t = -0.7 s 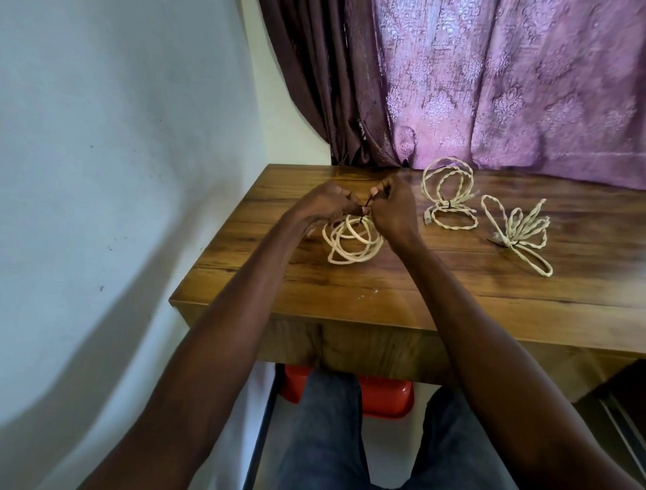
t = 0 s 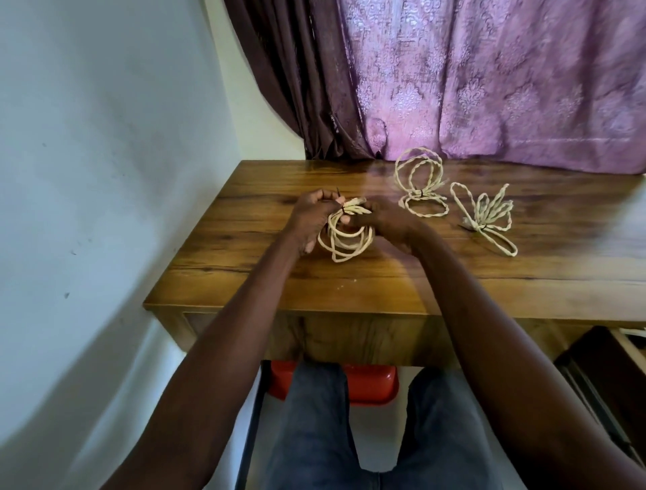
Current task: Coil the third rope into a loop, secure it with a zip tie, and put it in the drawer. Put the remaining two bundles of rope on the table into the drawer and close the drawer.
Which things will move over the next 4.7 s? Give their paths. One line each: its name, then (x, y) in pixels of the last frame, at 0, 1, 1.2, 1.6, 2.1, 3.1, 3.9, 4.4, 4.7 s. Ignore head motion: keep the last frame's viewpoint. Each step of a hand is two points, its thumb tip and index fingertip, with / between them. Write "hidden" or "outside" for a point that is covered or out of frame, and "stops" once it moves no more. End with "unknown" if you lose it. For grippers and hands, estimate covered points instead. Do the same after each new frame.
coiled cream rope: (346, 229) (577, 269) outside outside outside outside stops
figure-eight twisted rope bundle: (421, 184) (421, 184) (421, 184) (421, 184) (421, 184) (421, 184) (415, 190) (413, 193) (409, 192)
multi-loop twisted rope bundle: (486, 217) (486, 217) (486, 217) (486, 217) (486, 217) (486, 217) (483, 200) (478, 204) (478, 202)
left hand: (344, 204)/(344, 204) (586, 241)/(571, 251) outside outside outside (410, 199)/(390, 180) (438, 205)/(418, 194) (452, 222)/(415, 200) (454, 217)/(418, 202)
right hand: (342, 223)/(340, 218) (616, 268)/(603, 278) outside outside outside (453, 207)/(509, 193) (472, 215)/(503, 203) (470, 228)/(492, 207) (477, 223)/(488, 206)

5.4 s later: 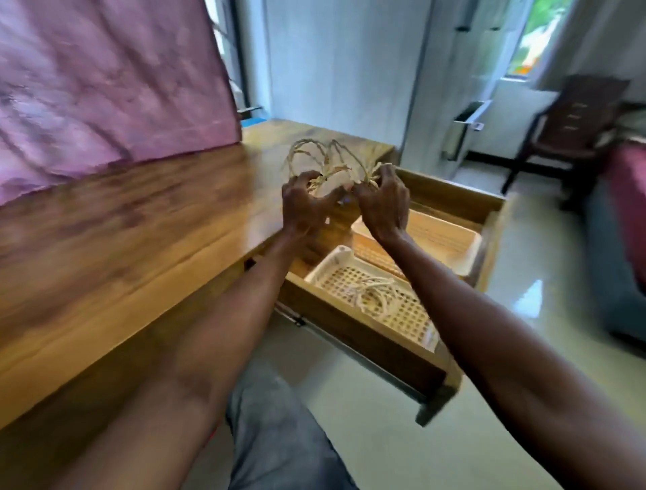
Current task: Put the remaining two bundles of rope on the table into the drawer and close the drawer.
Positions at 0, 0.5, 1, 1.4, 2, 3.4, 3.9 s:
figure-eight twisted rope bundle: (311, 167) (379, 216) (378, 226) (388, 233) (388, 233) hidden hidden
multi-loop twisted rope bundle: (361, 170) (427, 235) (417, 237) (419, 244) (419, 244) hidden hidden
wooden desk drawer: (384, 268) (384, 268) (384, 268) (384, 268) (384, 267) (324, 224) (318, 213)
left hand: (344, 183)/(319, 181) (413, 237)/(387, 227) (399, 237)/(385, 225) (383, 233)/(370, 219) (468, 283)/(451, 261) (289, 244)/(255, 217) (271, 242)/(257, 230)
right hand: (358, 178)/(372, 179) (426, 247)/(433, 246) (410, 240)/(422, 252) (414, 246)/(437, 227) (473, 260)/(474, 254) (319, 197)/(316, 212) (283, 202)/(294, 208)

